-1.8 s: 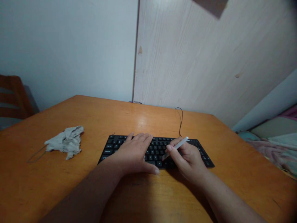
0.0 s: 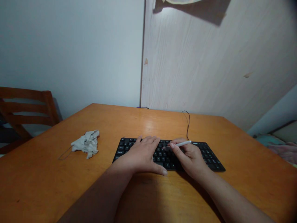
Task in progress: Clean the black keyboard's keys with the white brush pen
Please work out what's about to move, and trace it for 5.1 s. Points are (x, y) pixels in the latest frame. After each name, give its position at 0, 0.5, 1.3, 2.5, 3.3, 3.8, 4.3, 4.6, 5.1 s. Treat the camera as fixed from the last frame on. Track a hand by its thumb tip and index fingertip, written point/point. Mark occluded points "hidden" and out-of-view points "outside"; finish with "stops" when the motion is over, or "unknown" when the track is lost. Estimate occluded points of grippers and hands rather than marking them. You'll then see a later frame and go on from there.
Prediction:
white brush pen: (177, 145) (178, 144) (175, 146) (176, 151) (177, 151) (172, 152) (174, 152) (173, 153) (169, 156)
right hand: (172, 146)/(170, 147) (172, 144)/(170, 148) (170, 145)/(168, 150) (170, 151)/(168, 158) (171, 151)/(169, 158) (167, 155)/(164, 157) (167, 154)/(165, 158) (167, 154)/(164, 158) (163, 158)/(162, 163)

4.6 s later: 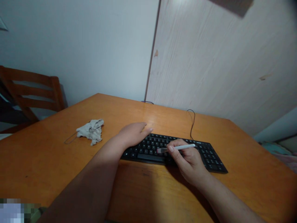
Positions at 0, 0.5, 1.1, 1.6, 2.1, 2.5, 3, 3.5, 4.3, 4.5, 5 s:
white brush pen: (176, 148) (172, 151) (168, 125) (163, 133) (163, 137) (164, 133) (161, 133) (160, 137) (161, 134) (159, 136) (163, 133)
left hand: (153, 130)/(148, 128) (141, 123)/(139, 130) (140, 121)/(137, 127) (139, 121)/(137, 127) (139, 121)/(137, 127) (139, 121)/(137, 127) (139, 121)/(137, 128) (139, 121)/(137, 128) (138, 119)/(136, 125) (136, 117)/(135, 122) (133, 109)/(138, 123)
right hand: (170, 149)/(167, 152) (166, 152)/(164, 157) (162, 125)/(163, 128) (158, 132)/(158, 138) (158, 136)/(159, 142) (159, 131)/(161, 139) (156, 133)/(155, 137) (155, 136)/(156, 143) (156, 133)/(157, 139) (155, 133)/(157, 140) (157, 132)/(158, 136)

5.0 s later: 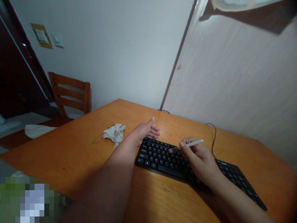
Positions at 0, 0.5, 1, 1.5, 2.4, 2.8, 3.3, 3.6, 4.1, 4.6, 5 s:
white brush pen: (186, 146) (178, 144) (162, 134) (169, 134) (162, 138) (174, 140) (193, 146) (202, 145) (161, 144) (164, 140) (161, 142)
left hand: (155, 117)/(158, 131) (149, 112)/(160, 127) (146, 110)/(159, 124) (147, 110)/(159, 123) (148, 111)/(159, 124) stops
right hand: (180, 143)/(180, 148) (173, 144)/(173, 146) (157, 132)/(160, 136) (165, 132)/(166, 137) (159, 139)/(160, 142) (171, 140)/(172, 143) (189, 145)/(191, 148) (197, 143)/(198, 146) (158, 146)/(158, 149) (161, 140)/(160, 142) (159, 140)/(158, 144)

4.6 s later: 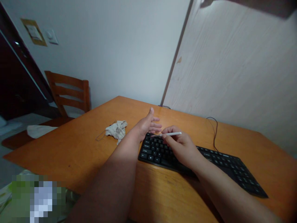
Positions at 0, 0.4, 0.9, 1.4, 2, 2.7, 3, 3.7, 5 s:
white brush pen: (167, 134) (163, 137) (163, 138) (162, 143) (162, 142) (165, 144) (166, 146) (160, 150) (172, 135)
right hand: (164, 135)/(163, 137) (162, 135)/(161, 139) (159, 137)/(160, 144) (158, 143)/(159, 149) (158, 141)/(159, 149) (162, 144)/(161, 149) (163, 147)/(162, 153) (155, 152)/(155, 157) (171, 138)/(167, 138)

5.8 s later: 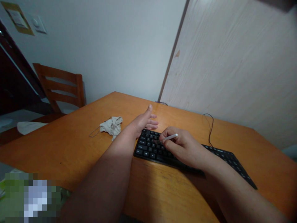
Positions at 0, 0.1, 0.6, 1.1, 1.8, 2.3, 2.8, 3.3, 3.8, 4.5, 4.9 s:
white brush pen: (167, 139) (166, 140) (170, 144) (170, 130) (170, 140) (176, 131) (173, 131) (174, 137) (177, 144) (174, 138) (181, 128)
right hand: (165, 141)/(163, 145) (164, 143)/(163, 147) (166, 145)/(165, 150) (167, 132)/(165, 134) (168, 142)/(167, 147) (173, 131)/(172, 135) (171, 133)/(170, 136) (173, 140)/(171, 144) (172, 143)/(173, 151) (171, 140)/(172, 145) (179, 130)/(177, 132)

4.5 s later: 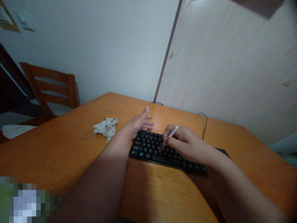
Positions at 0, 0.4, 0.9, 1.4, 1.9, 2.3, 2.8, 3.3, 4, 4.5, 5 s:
white brush pen: (168, 138) (175, 128) (172, 132) (172, 138) (174, 142) (171, 139) (175, 131) (173, 130) (176, 138) (178, 143) (176, 139)
right hand: (166, 139)/(166, 145) (173, 130)/(172, 131) (169, 135)/(169, 139) (171, 141)/(169, 146) (172, 142)/(173, 148) (169, 142)/(168, 147) (172, 131)/(172, 136) (170, 132)/(170, 135) (175, 142)/(173, 146) (175, 145)/(176, 152) (174, 139)/(175, 143)

